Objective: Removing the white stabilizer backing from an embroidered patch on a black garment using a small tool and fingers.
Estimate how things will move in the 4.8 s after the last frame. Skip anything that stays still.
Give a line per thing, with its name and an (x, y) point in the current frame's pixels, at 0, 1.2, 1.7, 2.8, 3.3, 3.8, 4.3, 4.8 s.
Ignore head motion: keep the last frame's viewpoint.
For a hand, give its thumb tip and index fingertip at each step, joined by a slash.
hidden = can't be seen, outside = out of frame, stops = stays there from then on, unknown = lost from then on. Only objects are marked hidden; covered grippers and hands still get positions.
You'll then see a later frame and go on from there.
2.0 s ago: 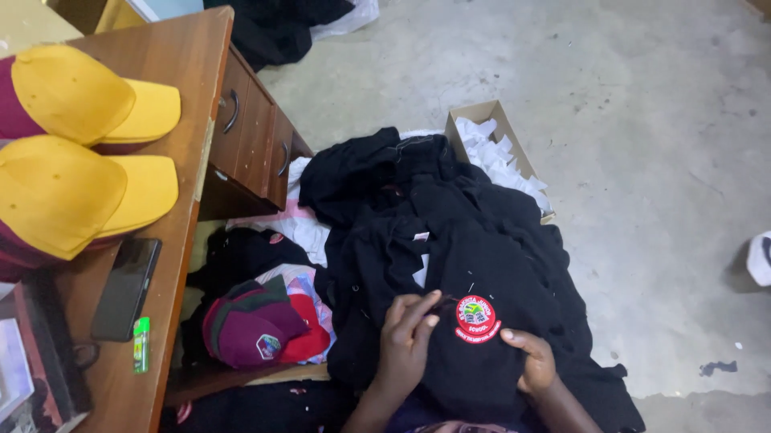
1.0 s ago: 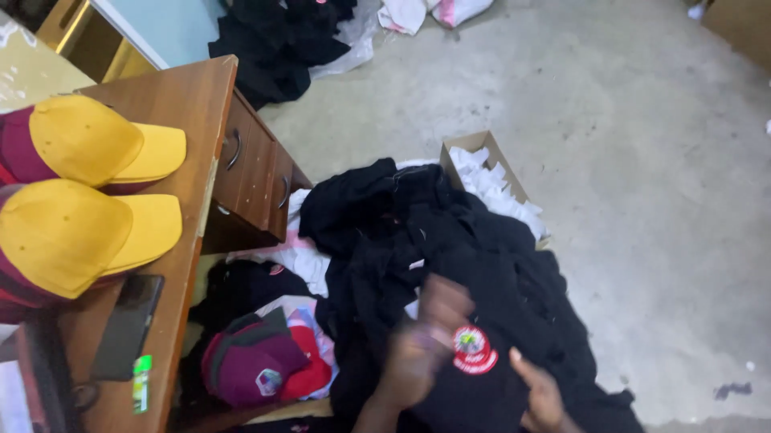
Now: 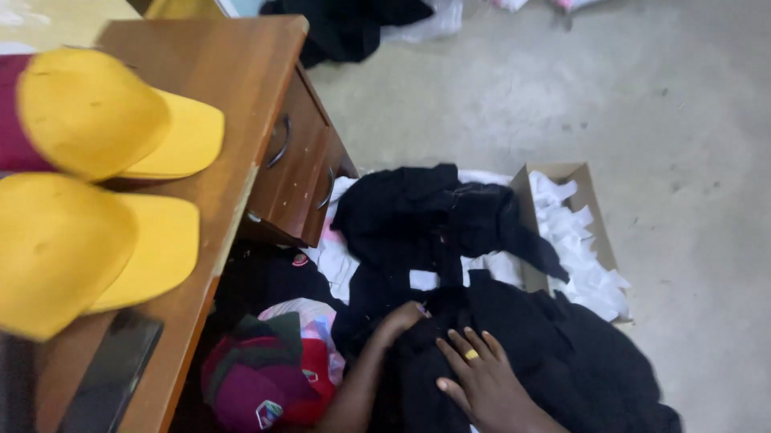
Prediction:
purple-handled thread snips: (422, 310) hidden (360, 293) (476, 350) outside outside outside outside
black sweater with red patch: (524, 367) (513, 351) (590, 382) (590, 382) hidden hidden hidden hidden
black sweater with red patch: (404, 229) (392, 213) (416, 259) outside outside outside hidden hidden
left hand: (429, 321)/(426, 325) (357, 240)/(358, 236) (370, 290)/(374, 298) (491, 331)/(491, 340) outside outside outside outside
right hand: (440, 383)/(442, 341) (443, 345)/(435, 331) (472, 328)/(456, 326) outside outside outside outside outside

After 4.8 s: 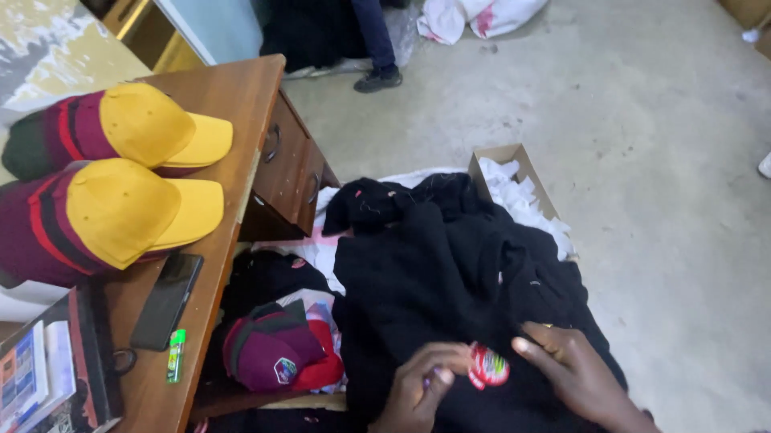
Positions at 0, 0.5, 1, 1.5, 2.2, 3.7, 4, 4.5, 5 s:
purple-handled thread snips: (429, 380) (425, 368) outside (458, 352) (480, 349) (487, 346) (490, 344) (494, 348) (475, 335)
left hand: (448, 371)/(461, 374) (433, 354)/(448, 360) outside (472, 346)/(479, 339) (483, 359)/(483, 328) (486, 359)/(482, 326) (490, 356)/(484, 325) (496, 358)/(487, 329) (479, 348)/(471, 324)
right hand: (521, 337)/(526, 346) (536, 358)/(540, 340) (527, 340)/(532, 332) (524, 326)/(509, 326) (532, 333)/(525, 328) (529, 333)/(520, 325) stops

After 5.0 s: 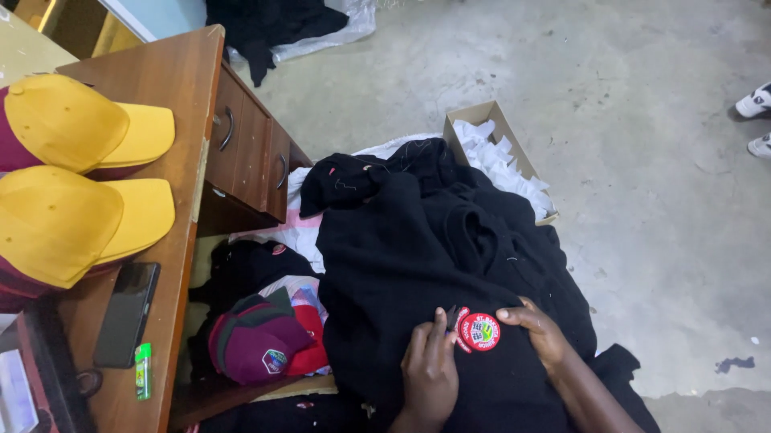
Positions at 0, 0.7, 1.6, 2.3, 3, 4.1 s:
purple-handled thread snips: (449, 322) (460, 338) stops
left hand: (455, 336)/(444, 312) (460, 350)/(460, 321) (467, 347)/(468, 320) (460, 339)/(462, 317) stops

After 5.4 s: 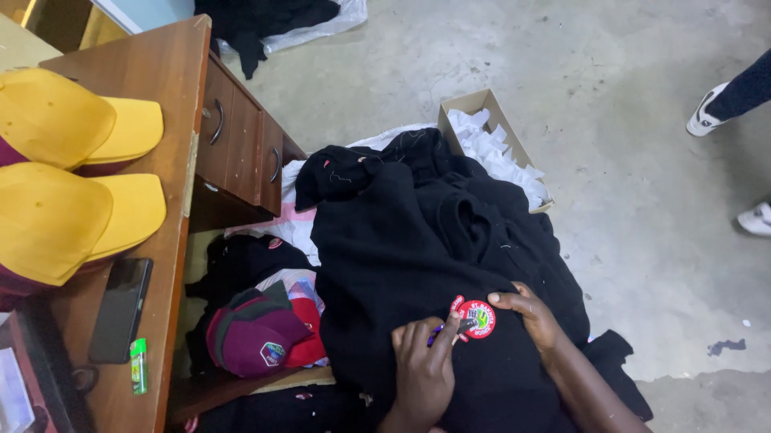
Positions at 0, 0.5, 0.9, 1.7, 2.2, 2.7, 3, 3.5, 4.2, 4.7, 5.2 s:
left hand: (452, 337)/(457, 315) (452, 340)/(456, 317) (454, 340)/(456, 317) (451, 342)/(456, 319) (455, 339)/(459, 316) (454, 339)/(458, 318) (456, 336)/(460, 316) (462, 342)/(461, 318) stops
right hand: (500, 299)/(496, 293) (496, 298)/(492, 292) (494, 298)/(497, 300) (496, 300)/(494, 297) (497, 299)/(494, 292) (497, 298)/(493, 292) (498, 298)/(493, 290) (491, 301)/(488, 302) (490, 298)/(488, 302) (488, 298)/(481, 300) (488, 298)/(486, 304)

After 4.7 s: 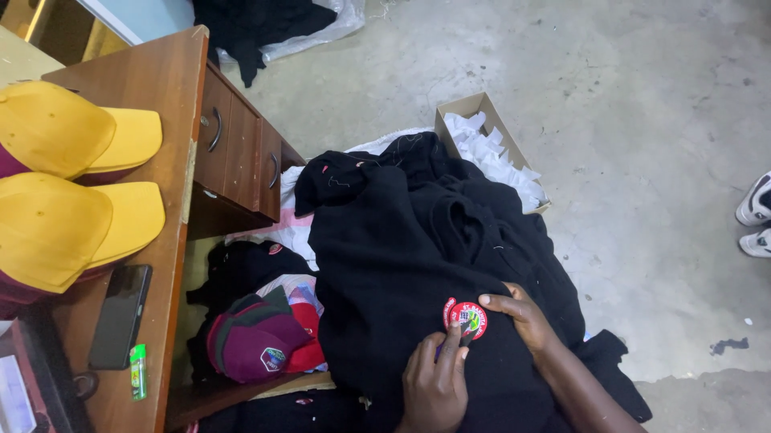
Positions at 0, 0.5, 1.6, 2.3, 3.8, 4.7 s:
right hand: (486, 300)/(480, 302) (486, 300)/(484, 306) (484, 299)/(497, 306) (487, 301)/(488, 306) stops

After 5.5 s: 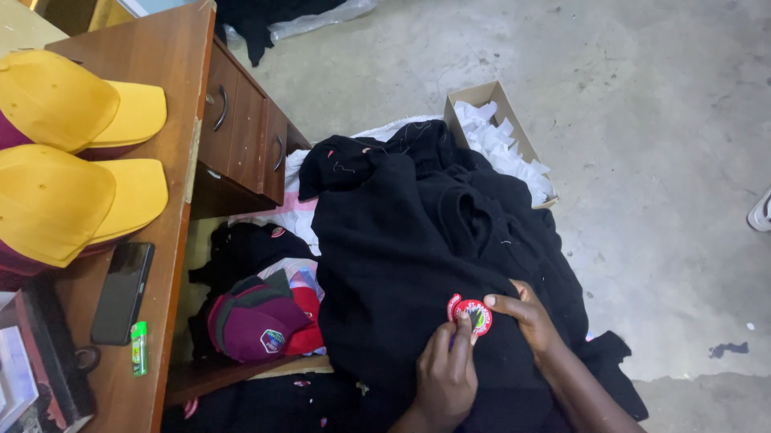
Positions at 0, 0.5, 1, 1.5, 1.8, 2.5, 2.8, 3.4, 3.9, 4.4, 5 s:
purple-handled thread snips: (466, 327) (463, 328) (450, 327) (446, 310) (446, 302) (451, 298) (455, 313) (461, 349) (463, 324) (464, 323) (454, 334)
left hand: (469, 341)/(468, 318) (466, 341)/(457, 315) (458, 335)/(453, 308) (449, 322)/(461, 300) (452, 306)/(458, 297) (460, 307)/(464, 290) (462, 323)/(463, 296) (466, 319)/(477, 291) (470, 336)/(465, 297) (464, 334)/(465, 305) (457, 341)/(463, 315)
right hand: (490, 304)/(493, 307) (491, 303)/(492, 306) (496, 304)/(492, 305) (507, 298)/(494, 291) (508, 293)/(498, 285) (501, 300)/(495, 297) (500, 297)/(489, 293) (505, 290)/(495, 287) (500, 295)/(490, 295) (504, 293)/(493, 288) (507, 291)/(493, 288)

